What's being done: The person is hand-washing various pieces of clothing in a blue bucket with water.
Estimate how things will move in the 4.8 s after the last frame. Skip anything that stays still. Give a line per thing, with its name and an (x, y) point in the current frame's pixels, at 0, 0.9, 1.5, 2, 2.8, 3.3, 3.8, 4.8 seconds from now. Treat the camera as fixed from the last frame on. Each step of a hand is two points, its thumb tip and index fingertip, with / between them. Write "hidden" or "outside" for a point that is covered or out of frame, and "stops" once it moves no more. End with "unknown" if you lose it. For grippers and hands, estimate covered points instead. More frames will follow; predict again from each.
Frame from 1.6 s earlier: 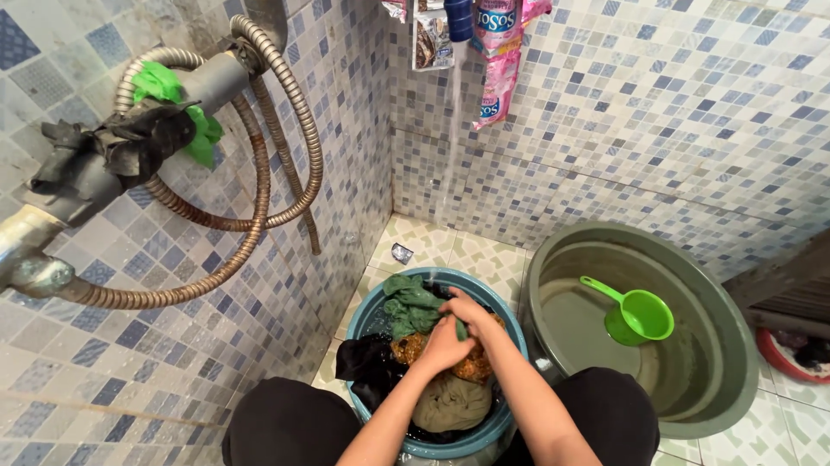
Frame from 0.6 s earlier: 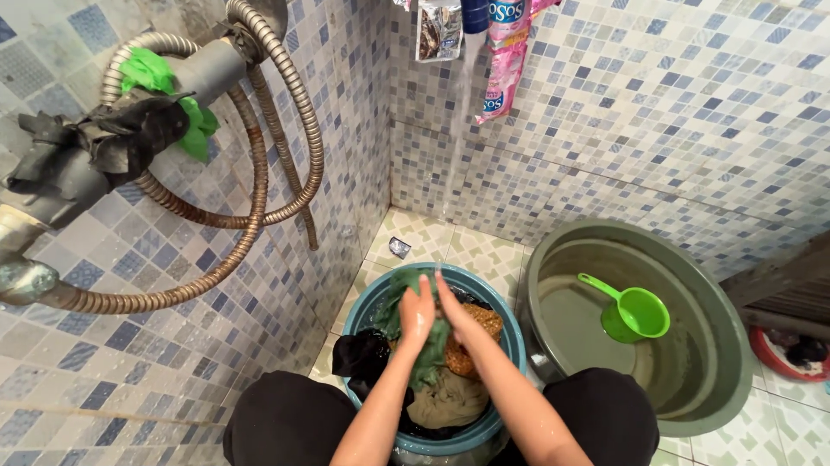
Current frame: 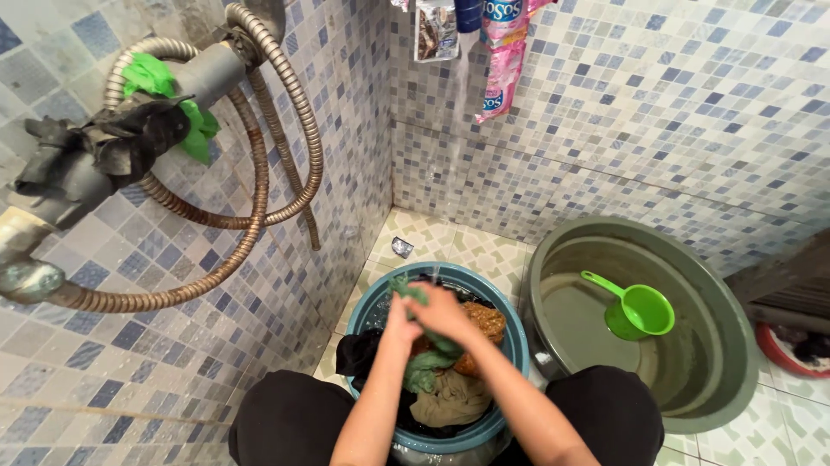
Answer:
green garment: (425, 339) (436, 309) (413, 337) (430, 326) (421, 341) (432, 361) (429, 372) (429, 372)
left hand: (397, 283)/(418, 286) (466, 316)/(445, 295) (402, 283)/(415, 294) (415, 282)/(424, 285) (409, 280)/(416, 285) (404, 325)/(381, 319) (412, 330)/(392, 332) (403, 318)/(401, 325)
right hand: (405, 299)/(406, 284) (439, 288)/(448, 270) (382, 345)/(384, 331) (424, 282)/(436, 284) (410, 308)/(413, 295) (418, 332)/(436, 333) (423, 309)/(426, 312) (440, 300)/(434, 301)

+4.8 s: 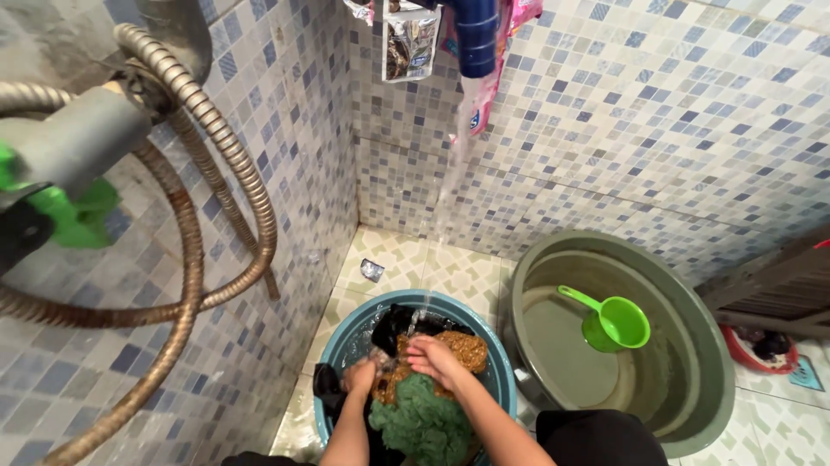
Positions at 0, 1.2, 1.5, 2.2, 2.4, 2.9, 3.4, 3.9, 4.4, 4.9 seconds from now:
pinkish-brown patterned garment: (379, 359) (355, 357) (388, 341) (387, 338) (385, 324) (367, 342) (353, 352) (360, 344) (370, 350) (393, 362)
left hand: (376, 358)/(374, 365) (305, 300)/(309, 294) (353, 311)/(341, 299) (362, 290)/(369, 282) (375, 269)/(382, 265) (293, 262)/(303, 256) (424, 337)/(419, 327) (356, 324)/(397, 324) (383, 327)/(392, 336) (367, 347)/(410, 367)
right hand: (415, 341)/(408, 341) (392, 343)/(387, 335) (425, 318)/(435, 324) (423, 326)/(438, 320) (410, 350)/(439, 342) (444, 321)/(434, 322) (410, 315)/(402, 307) (339, 366)/(347, 379) (399, 322)/(381, 338) (403, 324)/(397, 328)

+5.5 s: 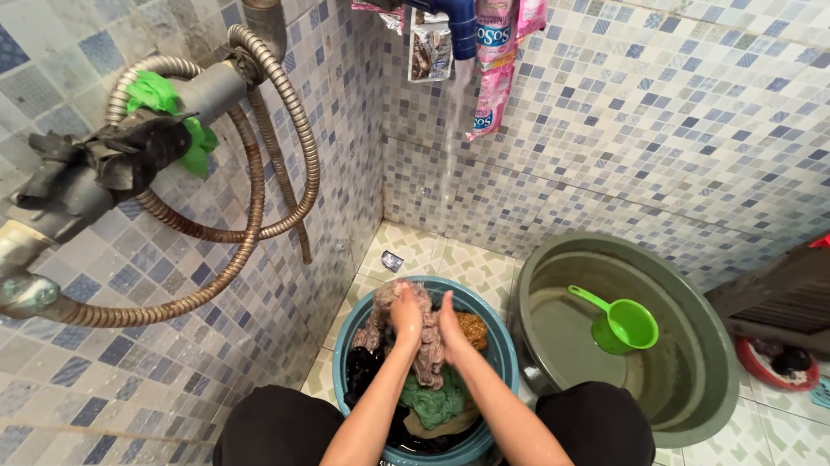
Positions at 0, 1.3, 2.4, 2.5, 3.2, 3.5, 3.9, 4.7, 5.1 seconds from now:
pinkish-brown patterned garment: (415, 330) (432, 340) (448, 347) (448, 358) (442, 348) (444, 353) (452, 347) (453, 341) (451, 354)
left hand: (403, 285)/(418, 299) (416, 293)/(428, 293) (435, 297)/(449, 319) (408, 290)/(445, 313) (415, 278)/(405, 279) (425, 291)/(421, 288) (419, 316)/(421, 292) (400, 279)/(413, 290) (412, 260)/(429, 265)
right hand: (448, 292)/(433, 298) (441, 280)/(438, 287) (446, 276)/(437, 281) (431, 277)/(427, 280) (431, 296)/(432, 297) (440, 292)/(434, 283) (448, 283)/(440, 274) (382, 336)/(384, 316) (421, 261)/(426, 272)

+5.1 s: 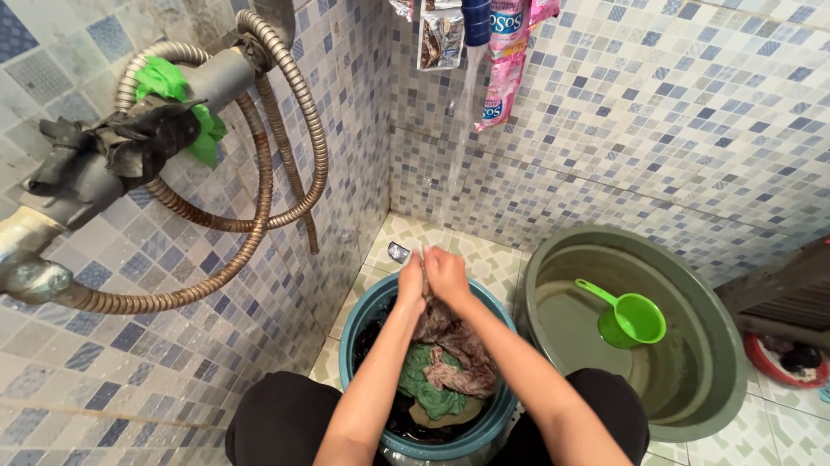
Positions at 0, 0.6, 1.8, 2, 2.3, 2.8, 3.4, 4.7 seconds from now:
pinkish-brown patterned garment: (453, 343) (442, 310) (439, 325) (441, 343) (435, 339) (438, 336) (435, 322) (447, 321)
left hand: (414, 249)/(432, 255) (404, 274)/(406, 249) (401, 276)/(415, 290) (400, 280)/(433, 289) (403, 273)/(417, 277) (412, 279)/(417, 277) (460, 301)/(452, 299) (418, 270)/(447, 273)
right hand: (424, 250)/(429, 261) (444, 243)/(436, 232) (430, 260)/(439, 253) (412, 278)/(410, 271) (385, 324)/(400, 316) (409, 266)/(407, 281) (438, 279)/(440, 283) (439, 257)/(444, 248)

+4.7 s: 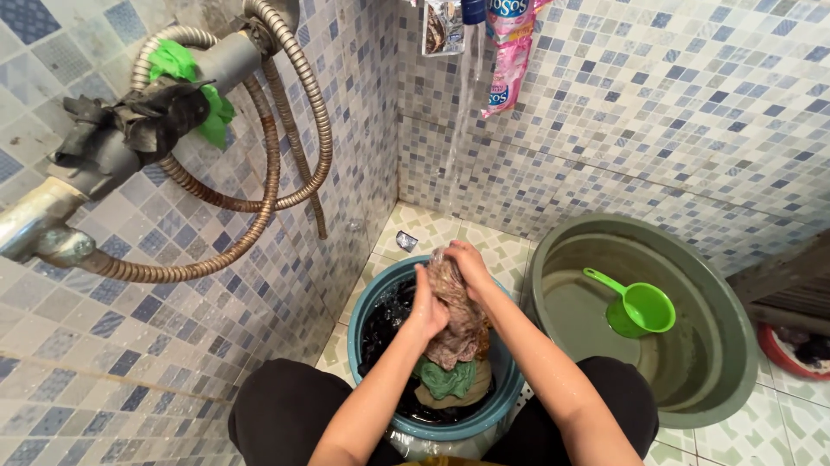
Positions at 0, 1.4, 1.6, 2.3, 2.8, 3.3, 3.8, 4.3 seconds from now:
pinkish-brown patterned garment: (451, 315) (434, 316) (417, 292) (429, 324) (423, 321) (424, 323) (437, 306) (428, 307)
left hand: (421, 263)/(451, 266) (404, 263)/(439, 275) (405, 259)/(426, 260) (450, 291)/(443, 284) (412, 266)/(430, 275) (412, 261)/(418, 271) (412, 262)/(416, 271) (408, 267)/(417, 273)
right hand: (443, 250)/(449, 242) (419, 262)/(433, 255) (398, 295)/(410, 290) (427, 267)/(440, 261) (405, 298)/(406, 275) (411, 292)/(412, 284) (438, 258)/(436, 258) (384, 317)/(381, 300)

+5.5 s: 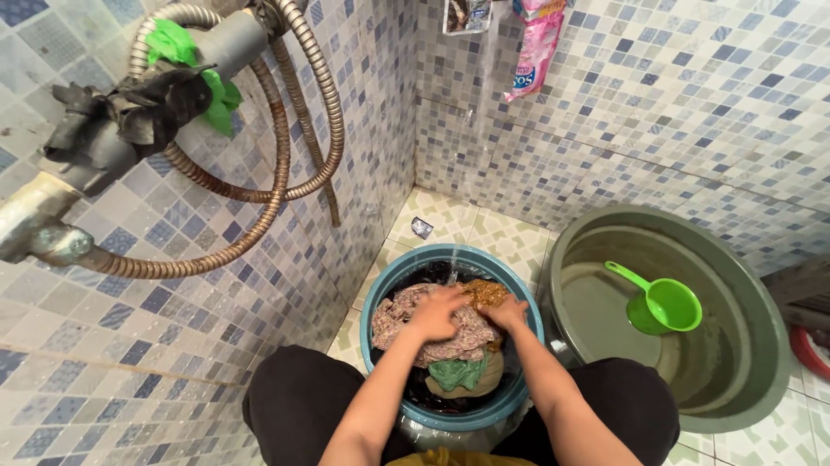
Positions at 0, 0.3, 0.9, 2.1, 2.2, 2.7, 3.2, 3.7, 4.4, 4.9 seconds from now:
pinkish-brown patterned garment: (429, 324) (430, 325) (432, 326) (425, 355) stops
orange floral garment: (485, 296) (472, 300) (472, 281) (442, 291) (433, 289) (467, 292) (445, 283) (457, 307) (447, 302) (461, 306)
left hand: (449, 319)/(466, 294) (441, 331)/(441, 318) (446, 302)/(438, 288) (420, 268)/(421, 272) (425, 262)/(426, 261) (454, 264)/(467, 268) (422, 263)/(442, 263) (468, 271)/(461, 265) (427, 257)/(439, 257) (473, 277)/(457, 261)
right hand: (476, 309)/(505, 300) (493, 317)/(483, 290) (477, 263)/(485, 259) (461, 251)/(463, 271) (450, 254)/(445, 280) (467, 235)/(462, 239) (413, 299)/(427, 285) (463, 246)/(452, 260) (421, 279)/(433, 281) (451, 257)/(473, 240)

